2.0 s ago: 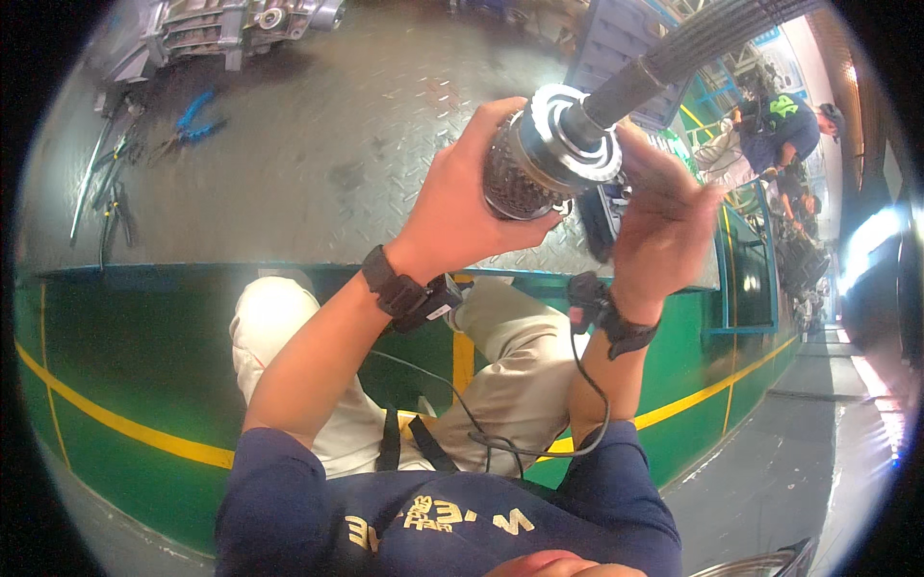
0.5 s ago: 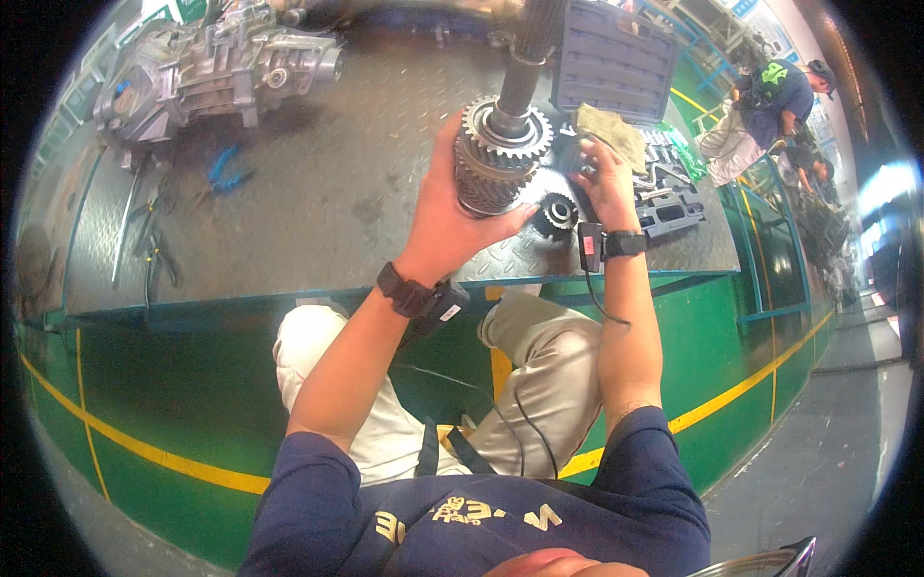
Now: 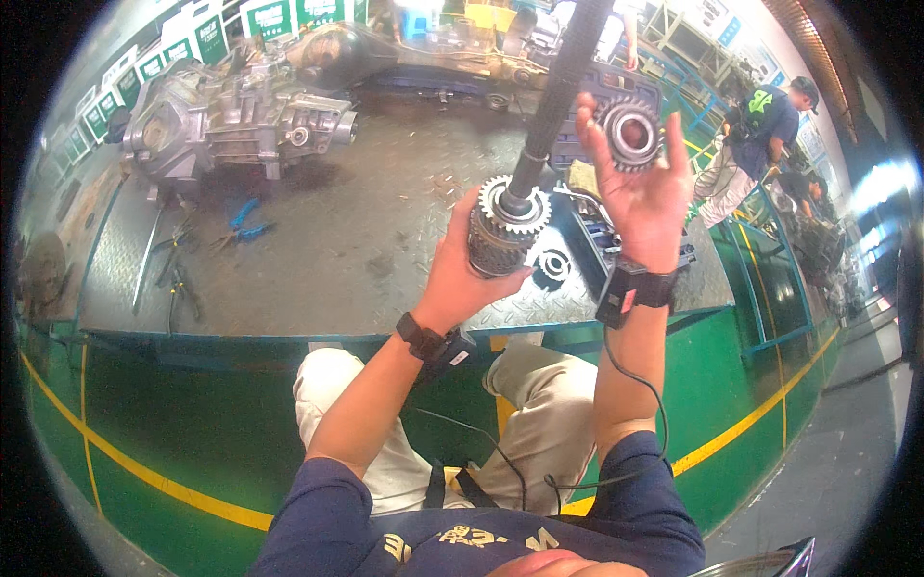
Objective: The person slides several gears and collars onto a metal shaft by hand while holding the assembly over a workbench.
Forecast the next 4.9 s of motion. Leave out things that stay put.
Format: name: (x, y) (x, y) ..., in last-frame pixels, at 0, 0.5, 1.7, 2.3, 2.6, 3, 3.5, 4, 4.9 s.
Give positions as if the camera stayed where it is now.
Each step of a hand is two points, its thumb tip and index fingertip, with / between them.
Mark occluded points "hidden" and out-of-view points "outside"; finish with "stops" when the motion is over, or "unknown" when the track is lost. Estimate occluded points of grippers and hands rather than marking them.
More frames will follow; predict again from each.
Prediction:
splined transmission shaft with gear stack: (505, 228) (515, 234) (516, 220) (508, 227) (507, 233) (480, 226) (488, 223) (498, 227) (504, 221)
large helical steel gear: (630, 136) (732, 23) (525, 189) (519, 197) (518, 203) (481, 193) (494, 189) (507, 196) (512, 193)
splined synchronizer hub: (552, 267) (552, 267) (552, 267) (552, 267) (552, 267) (550, 257) (604, 217) outside (515, 162)
right hand: (662, 123)/(603, 108) (806, 34)/outside (574, 151)/(518, 142) (612, 186)/(550, 155) (560, 225)/(567, 217) (536, 268)/(554, 241) (642, 201)/(573, 187) outside (514, 209)/(514, 117)

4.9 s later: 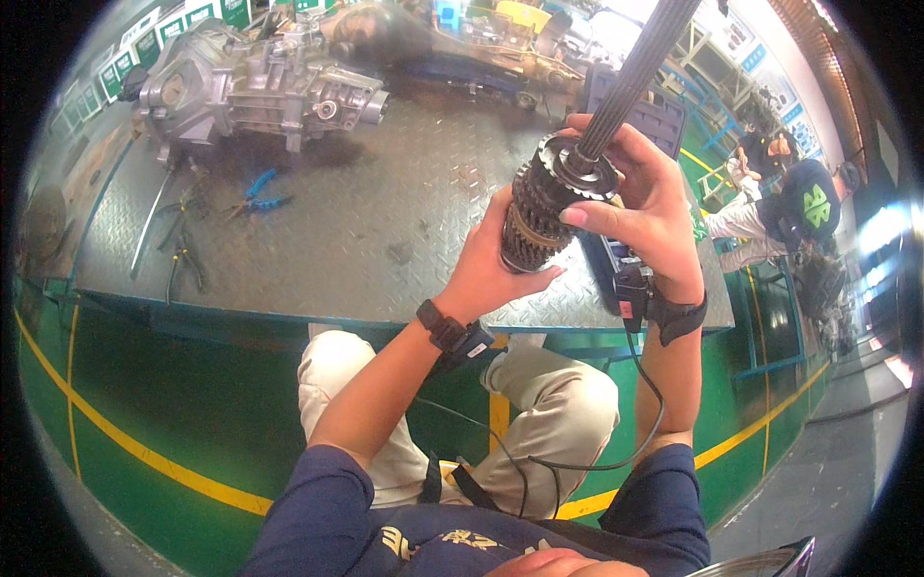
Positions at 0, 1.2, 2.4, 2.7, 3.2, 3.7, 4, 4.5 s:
splined transmission shaft with gear stack: (539, 224) (562, 214) (566, 234) (520, 219) (498, 214) (520, 232) (524, 227) (536, 229)
large helical steel gear: (550, 198) (586, 188) (588, 211) (531, 184) (498, 186) (525, 209) (533, 203) (544, 209)
splined synchronizer hub: (576, 170) (602, 157) (615, 190) (549, 148) (502, 146) (537, 179) (545, 177) (561, 186)
steel ball bearing: (571, 210) (571, 210) (571, 210) (571, 210) (554, 203) (617, 163) (714, 105) outside
left hand: (560, 274)/(526, 192) (570, 260)/(547, 174) (571, 276)/(549, 193) (550, 269)/(516, 196) (519, 258)/(496, 197) (548, 273)/(510, 197) (548, 270)/(512, 198) (558, 270)/(525, 195)
right hand: (565, 215)/(572, 125) (661, 152)/(638, 125) (727, 238)/(682, 227) (587, 210)/(589, 211) (530, 211)/(546, 202) (536, 196)/(547, 187) (685, 109)/(649, 82) (737, 8)/outside

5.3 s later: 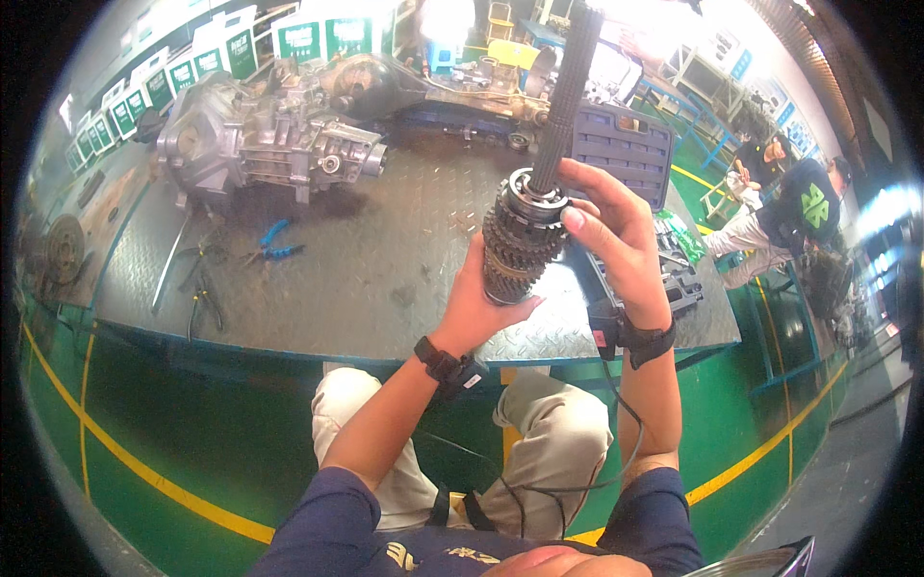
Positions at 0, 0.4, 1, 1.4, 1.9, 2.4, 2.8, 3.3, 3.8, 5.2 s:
splined transmission shaft with gear stack: (515, 258) (511, 265) (505, 266) (506, 270) (494, 274) (564, 277) (582, 269) (498, 268) (449, 301) (446, 305)
large helical steel gear: (523, 237) (518, 242) (507, 242) (504, 252) (492, 255) (584, 262) (604, 253) (521, 257) (469, 295) (467, 306)
splined synchronizer hub: (530, 215) (525, 217) (511, 214) (501, 224) (490, 226) (604, 247) (626, 238) (543, 247) (488, 291) (488, 307)
steel ball bearing: (537, 193) (535, 196) (535, 196) (531, 206) (514, 203) (572, 240) (600, 226) (527, 243) (488, 287) (505, 302)
left hand: (542, 299)/(499, 226) (539, 302)/(497, 232) (532, 308)/(494, 234) (515, 303)/(515, 255) (503, 310)/(491, 242) (578, 322)/(554, 241) (557, 335)/(542, 278) (465, 320)/(438, 282) (413, 333)/(386, 297) (409, 319)/(395, 284)
right hand: (563, 215)/(556, 163) (626, 194)/(583, 174) (650, 239)/(602, 208) (602, 233)/(561, 227) (574, 271)/(578, 267) (659, 219)/(624, 182) (670, 203)/(628, 185) (581, 226)/(554, 215) (513, 282)/(504, 280) (513, 322)/(514, 305)

